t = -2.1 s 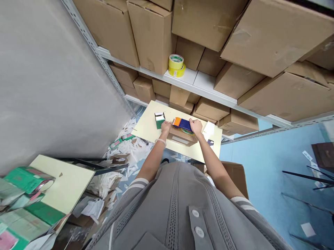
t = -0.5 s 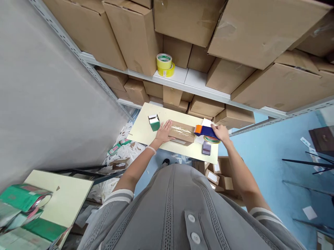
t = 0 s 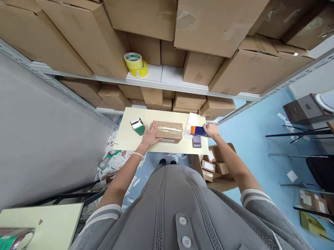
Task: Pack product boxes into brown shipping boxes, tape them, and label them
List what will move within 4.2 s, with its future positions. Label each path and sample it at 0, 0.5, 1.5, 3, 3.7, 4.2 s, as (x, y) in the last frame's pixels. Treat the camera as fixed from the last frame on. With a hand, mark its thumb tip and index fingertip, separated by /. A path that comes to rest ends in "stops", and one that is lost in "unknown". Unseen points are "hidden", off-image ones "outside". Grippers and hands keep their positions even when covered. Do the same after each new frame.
orange and blue tape dispenser: (198, 131) (189, 129) (201, 133) (169, 74) stops
small brown shipping box: (169, 132) (169, 131) (168, 131) (167, 131) (168, 131) (175, 119)
left hand: (163, 136)/(157, 123) (163, 136)/(157, 122) (162, 135)/(156, 122) (163, 137)/(156, 123) (150, 124)/(157, 127) (147, 122)/(157, 124)
right hand: (204, 125)/(206, 130) (191, 122)/(194, 124) (206, 123)/(205, 132) (175, 94)/(176, 90) unknown

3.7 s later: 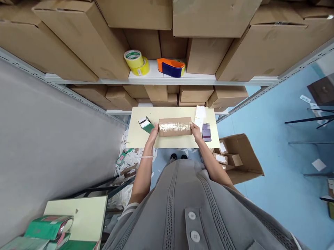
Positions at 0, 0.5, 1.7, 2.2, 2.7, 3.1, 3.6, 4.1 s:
small brown shipping box: (175, 127) (181, 114) (177, 135) (160, 162) (152, 214) (119, 242) outside outside
left hand: (156, 122)/(163, 124) (153, 120)/(163, 121) (156, 141)/(158, 137) (155, 179)/(149, 172) outside/(148, 238) outside outside outside

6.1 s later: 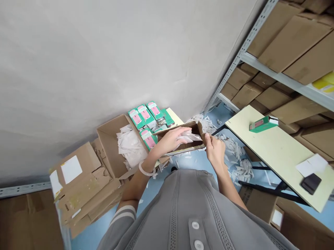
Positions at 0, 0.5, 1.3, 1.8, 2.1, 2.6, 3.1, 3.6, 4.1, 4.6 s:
small brown shipping box: (184, 138) (212, 147) (182, 145) (178, 140) (178, 141) (181, 145) (202, 148) (258, 155) (313, 160) (311, 141)
crumpled white packing paper: (188, 138) (184, 146) (184, 146) (184, 146) (184, 146) (184, 146) hidden hidden hidden hidden
white packing paper strips: hidden hidden hidden (131, 149) (115, 143) (155, 147) (189, 147) (249, 153) (308, 163) (292, 143)
left hand: (187, 141)/(193, 132) (204, 146)/(208, 137) (145, 151)/(135, 145) (139, 141)/(137, 140) (125, 141)/(128, 138) (157, 150)/(163, 147) (208, 156)/(213, 146) (283, 163)/(280, 149) (329, 161)/(328, 162) (285, 138)/(281, 137)
right hand: (208, 134)/(204, 143) (240, 148)/(231, 155) (208, 138)/(209, 147) (202, 134)/(204, 143) (203, 135)/(204, 144) (203, 139)/(201, 147) (225, 146)/(218, 155) (285, 157)/(267, 165) outside/(315, 181) (332, 161)/(310, 164)

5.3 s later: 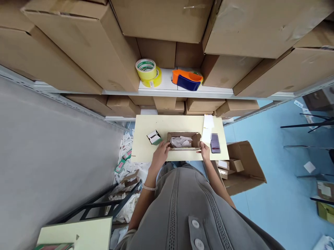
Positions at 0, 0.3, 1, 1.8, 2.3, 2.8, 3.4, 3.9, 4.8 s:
green product box: (154, 138) (154, 138) (156, 138) (175, 143) (184, 141) (188, 144) (188, 144) (185, 145) (182, 144)
left hand: (168, 147)/(171, 143) (160, 140)/(157, 129) (159, 140)/(157, 132) (165, 143)/(158, 135) (176, 138)/(170, 131) (179, 141)/(176, 134) (179, 141)/(173, 136) (176, 142)/(172, 138) (166, 149)/(169, 141)
right hand: (201, 141)/(198, 144) (200, 140)/(197, 142) (201, 144)/(199, 144) (194, 144)/(190, 135) (197, 140)/(196, 141) (200, 142)/(200, 140) (199, 141)/(199, 140) (198, 143)/(198, 137) (198, 150)/(200, 142)

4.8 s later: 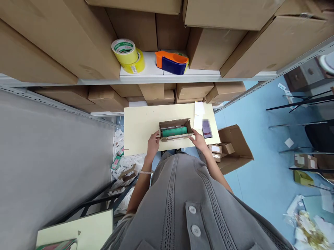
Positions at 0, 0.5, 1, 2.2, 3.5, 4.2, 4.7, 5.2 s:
orange and blue tape dispenser: (172, 63) (172, 63) (172, 63) (172, 63) (167, 63) (181, 108) (185, 126) (185, 127)
left hand: (158, 139)/(160, 131) (157, 137)/(165, 130) (163, 137)/(164, 135) (164, 137)/(156, 133) (174, 140)/(175, 129) (175, 139)/(175, 128) (175, 139)/(176, 129) (171, 130)/(173, 126)
right hand: (189, 136)/(191, 129) (188, 137)/(184, 133) (187, 138)/(185, 132) (176, 136)/(174, 127) (173, 65)/(174, 59) (190, 107)/(185, 110) (190, 116)/(196, 125) (189, 116)/(196, 124)

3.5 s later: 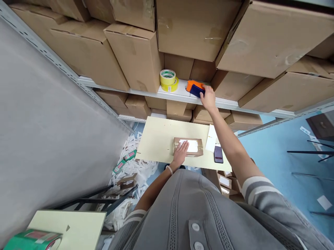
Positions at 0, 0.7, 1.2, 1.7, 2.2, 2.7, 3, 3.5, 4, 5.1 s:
orange and blue tape dispenser: (196, 89) (200, 125) (199, 142) (199, 143) (197, 144) (198, 144) (197, 145) (197, 145) (193, 144) (188, 145)
left hand: (186, 154)/(189, 144) (186, 153)/(189, 143) (187, 154)/(189, 144) (185, 143)/(188, 141) (188, 141)/(189, 142) stops
right hand: (200, 91)/(201, 87) (209, 125)/(203, 127) (207, 134)/(211, 144) (205, 134)/(210, 143) (204, 135)/(208, 144) (204, 136)/(209, 144) (204, 136)/(209, 145) (204, 137)/(209, 145) (199, 136)/(204, 145) (194, 137)/(195, 146)

